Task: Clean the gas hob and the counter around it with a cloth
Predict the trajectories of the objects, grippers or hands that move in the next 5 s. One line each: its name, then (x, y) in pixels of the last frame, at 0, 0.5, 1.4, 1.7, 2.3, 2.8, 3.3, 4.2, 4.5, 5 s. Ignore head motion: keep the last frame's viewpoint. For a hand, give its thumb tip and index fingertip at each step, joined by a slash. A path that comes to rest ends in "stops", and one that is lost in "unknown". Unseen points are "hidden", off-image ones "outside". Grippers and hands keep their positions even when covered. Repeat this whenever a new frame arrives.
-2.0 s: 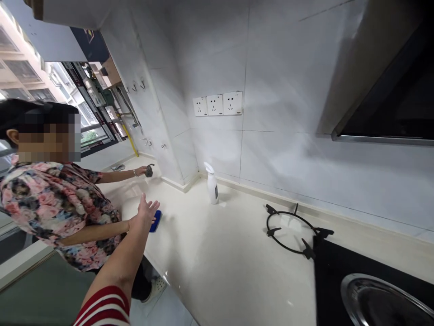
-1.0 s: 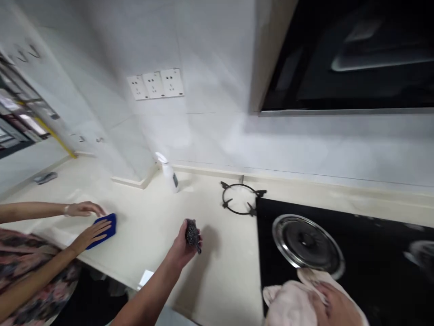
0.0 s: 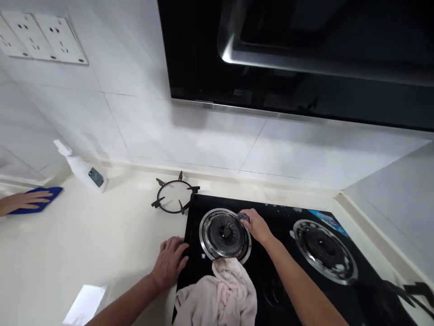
steel wool scourer: (243, 217) (232, 213) (241, 221) (228, 212) (231, 214) (248, 245) (248, 238) (203, 226) (218, 214) (202, 226)
right hand: (243, 219)/(239, 214) (235, 217)/(231, 216) (241, 224)/(239, 225) (230, 216)/(228, 215) (232, 216)/(229, 215) (249, 243)/(250, 243) (247, 239)/(249, 239) (207, 224)/(204, 225) (220, 214)/(217, 215) (206, 222)/(203, 224)

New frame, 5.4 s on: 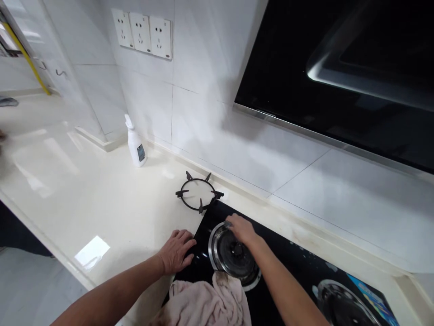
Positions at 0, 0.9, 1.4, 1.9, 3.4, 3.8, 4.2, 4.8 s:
steel wool scourer: (228, 225) (217, 230) (260, 265) (228, 223) (261, 260) (260, 270) (247, 280) (232, 274)
left hand: (192, 258)/(198, 246) (200, 246)/(204, 236) (200, 246)/(205, 237) stops
right hand: (233, 225)/(230, 225) (222, 227)/(218, 227) (263, 264)/(263, 265) (232, 225)/(231, 222) (261, 265)/(262, 265) (258, 270)/(259, 270) (251, 278)/(252, 278) (234, 280)/(235, 277)

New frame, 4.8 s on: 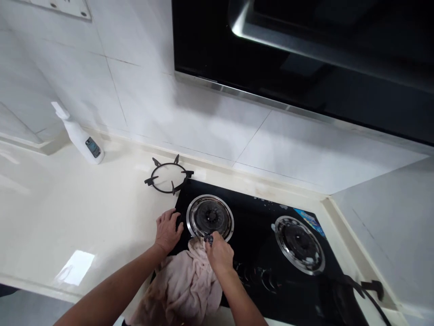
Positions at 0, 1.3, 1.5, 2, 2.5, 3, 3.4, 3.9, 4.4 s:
steel wool scourer: (209, 239) (227, 235) (231, 226) (213, 243) (207, 237) (227, 234) (203, 238) (210, 239) (227, 234)
pale pink cloth: (184, 283) (187, 284) (182, 277) (156, 279) (156, 274) stops
left hand: (180, 223)/(180, 215) (197, 244)/(200, 235) (228, 286)/(226, 262) (176, 296)/(187, 283) (165, 257)/(170, 241) (163, 253)/(169, 243) stops
right hand: (211, 243)/(212, 240) (231, 237)/(224, 235) (236, 229)/(229, 226) (219, 244)/(213, 244) (211, 243)/(206, 243) (230, 239)/(225, 237) (205, 242)/(201, 236) (213, 242)/(208, 238) (230, 238)/(227, 232)

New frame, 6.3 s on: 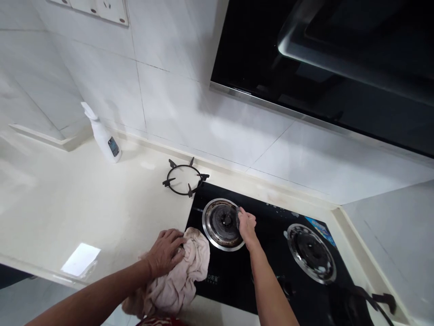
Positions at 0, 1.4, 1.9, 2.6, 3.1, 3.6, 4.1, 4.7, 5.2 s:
steel wool scourer: (239, 213) (231, 200) (239, 211) (224, 242) (220, 239) (240, 219) (245, 226) (230, 247) (218, 240)
right hand: (241, 214)/(241, 209) (228, 203)/(226, 199) (239, 209)/(237, 208) (230, 246)/(226, 244) (223, 240)/(220, 234) (243, 221)/(241, 217) (247, 231)/(245, 225) (233, 245)/(232, 241) (220, 245)/(217, 239)

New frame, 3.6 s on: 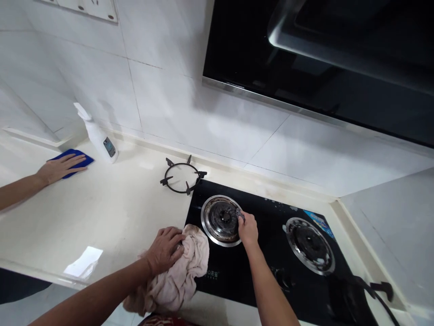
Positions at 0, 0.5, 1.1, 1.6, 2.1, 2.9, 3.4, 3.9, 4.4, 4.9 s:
steel wool scourer: (239, 215) (244, 221) (230, 242) (217, 236) (218, 238) (203, 218) (209, 207) (214, 196) (230, 201) (229, 198)
right hand: (242, 217)/(240, 212) (246, 226)/(244, 220) (233, 239)/(232, 236) (219, 240)/(217, 234) (222, 245)/(222, 233) (244, 240)/(244, 232) stops

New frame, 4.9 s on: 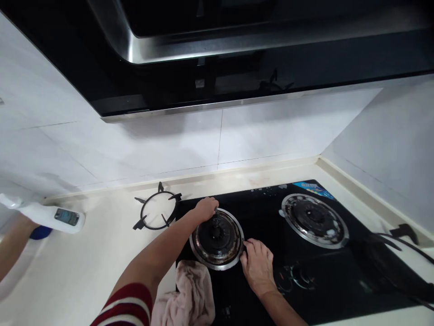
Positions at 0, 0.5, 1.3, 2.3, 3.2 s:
steel wool scourer: (215, 212) (234, 218) hidden hidden hidden
left hand: (213, 212)/(217, 209) (234, 218)/(235, 217) (195, 224)/(196, 223) (211, 210)/(212, 210) (200, 223)/(200, 224)

